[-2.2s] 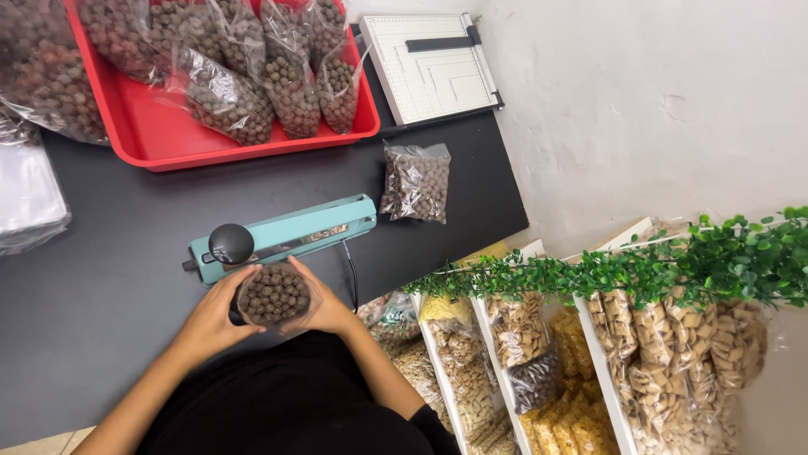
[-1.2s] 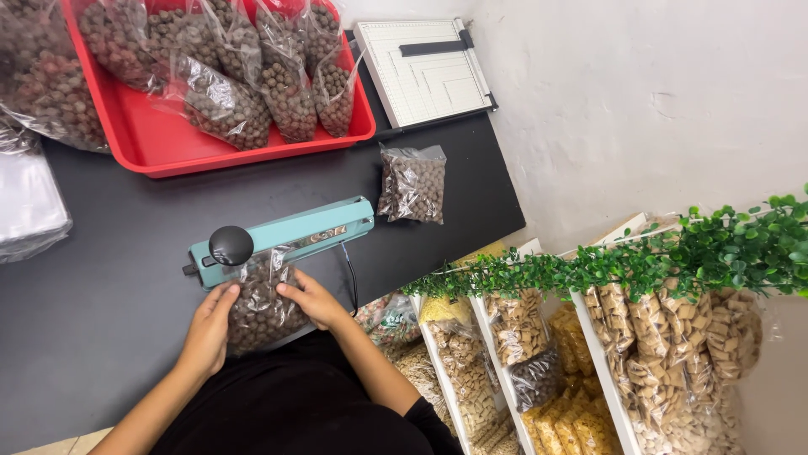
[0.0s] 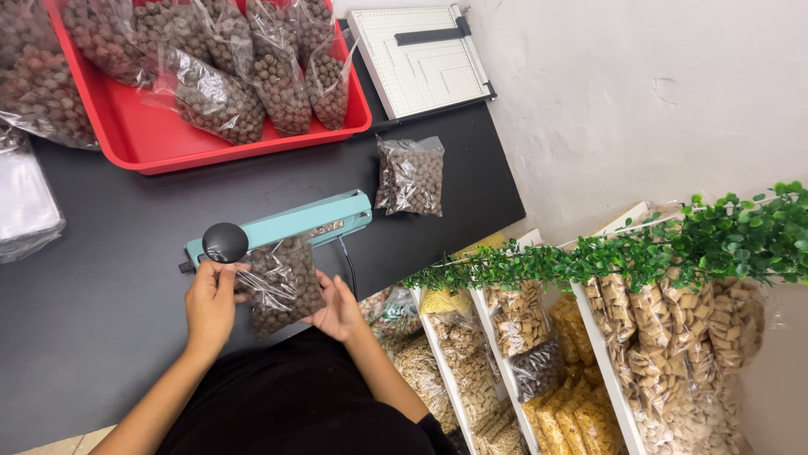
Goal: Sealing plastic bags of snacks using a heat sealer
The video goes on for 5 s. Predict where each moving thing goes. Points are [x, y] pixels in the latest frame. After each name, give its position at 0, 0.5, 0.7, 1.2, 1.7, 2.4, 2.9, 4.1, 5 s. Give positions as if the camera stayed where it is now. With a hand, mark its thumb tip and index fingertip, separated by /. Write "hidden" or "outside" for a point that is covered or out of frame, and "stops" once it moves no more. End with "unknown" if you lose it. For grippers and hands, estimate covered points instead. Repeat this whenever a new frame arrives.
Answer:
clear plastic bag of brown snack balls: [283, 286] [299, 278] [303, 279] [303, 277] [299, 275] [296, 277] [299, 303] [285, 311] [256, 310]
left hand: [230, 263]/[236, 270] [246, 268]/[253, 273] [252, 270]/[254, 273] [267, 246]/[253, 229] [288, 235]/[277, 227] [271, 233]/[266, 240] [272, 281]/[272, 273] [252, 283]/[247, 303] [236, 279]/[241, 281]
right hand: [336, 276]/[309, 269] [350, 279]/[310, 272] [343, 284]/[303, 271] [333, 285]/[305, 271] [320, 287]/[297, 268] [319, 284]/[299, 273] [322, 305]/[298, 283] [315, 310]/[300, 275] [286, 289]/[281, 288]

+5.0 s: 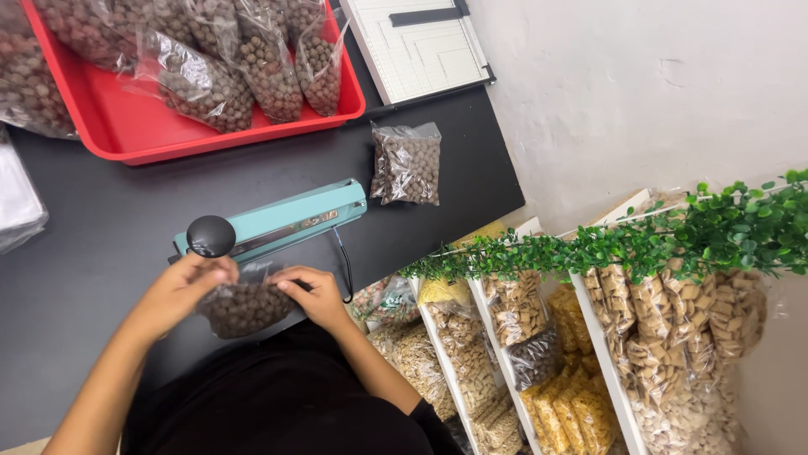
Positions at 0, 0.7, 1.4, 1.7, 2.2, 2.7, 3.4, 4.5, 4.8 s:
clear plastic bag of brown snack balls: [246, 305] [249, 296] [257, 294] [258, 291] [276, 266] [277, 266] stops
left hand: [225, 273]/[231, 275] [199, 274]/[203, 278] [202, 274]/[189, 272] [199, 275]/[212, 277] [220, 255]/[220, 260] [227, 250]/[216, 264] [218, 240]/[222, 241] [273, 226]/[274, 214] [276, 221]/[279, 217]
right hand: [277, 283]/[271, 282] [293, 263]/[282, 268] [300, 255]/[291, 260] [302, 253]/[309, 247] [315, 219]/[308, 219] [313, 219]/[308, 219] [319, 216]/[316, 217] [287, 290]/[312, 242] [288, 291]/[306, 243]

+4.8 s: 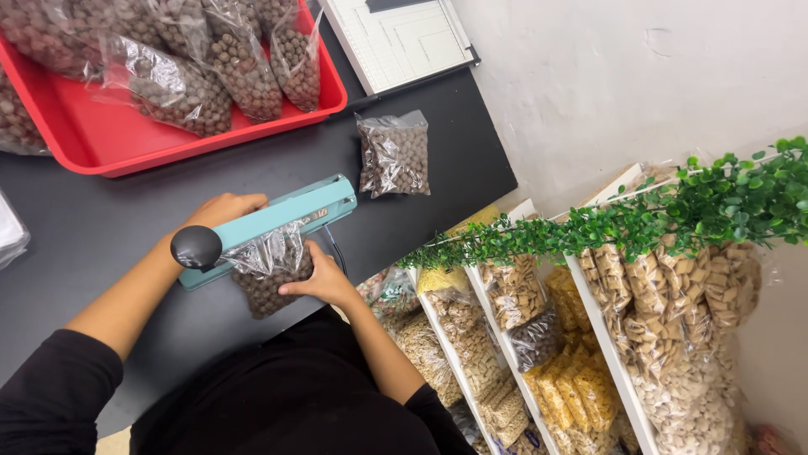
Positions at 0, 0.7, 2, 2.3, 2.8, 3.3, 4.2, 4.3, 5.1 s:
clear plastic bag of brown snack balls: [271, 269] [274, 274] [276, 279] [278, 279] [279, 279] [286, 287] [278, 276] stops
left hand: [261, 224]/[263, 219] [266, 211]/[257, 217] [289, 248]/[301, 216] [291, 250]/[300, 213] [288, 249]/[297, 215] [299, 305]/[314, 266] [287, 231]/[289, 196] [265, 232]/[271, 195] [233, 245]/[253, 212]
right hand: [278, 294]/[294, 243] [302, 278]/[293, 260] [335, 264]/[299, 255] [341, 252]/[281, 256] stops

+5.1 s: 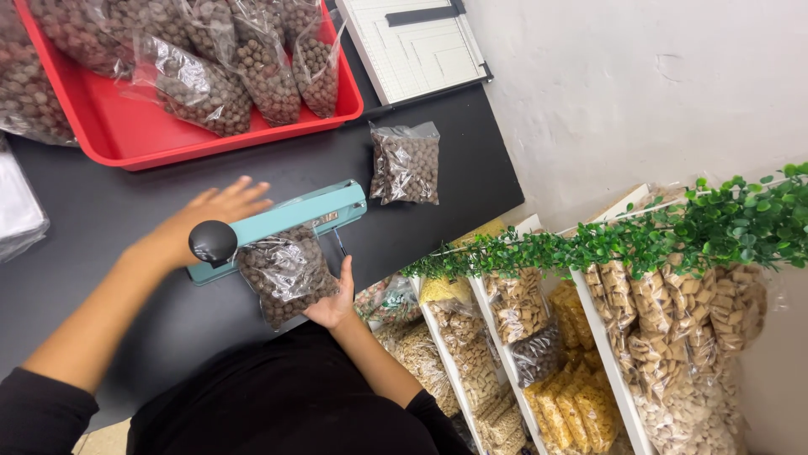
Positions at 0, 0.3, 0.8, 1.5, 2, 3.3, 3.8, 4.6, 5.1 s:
left hand: [246, 238]/[267, 207] [297, 251]/[309, 226] [308, 229]/[315, 193] [303, 202]/[291, 206] [300, 199]/[294, 203] [232, 223]/[222, 234] [217, 234]/[222, 231] [223, 235]/[244, 208] [271, 244]/[291, 229]
right hand: [352, 255]/[292, 253] [353, 251]/[294, 249] [354, 250]/[296, 246] [353, 250]/[296, 249] [353, 253]/[297, 250] [345, 257]/[293, 265] [340, 264]/[295, 262] stops

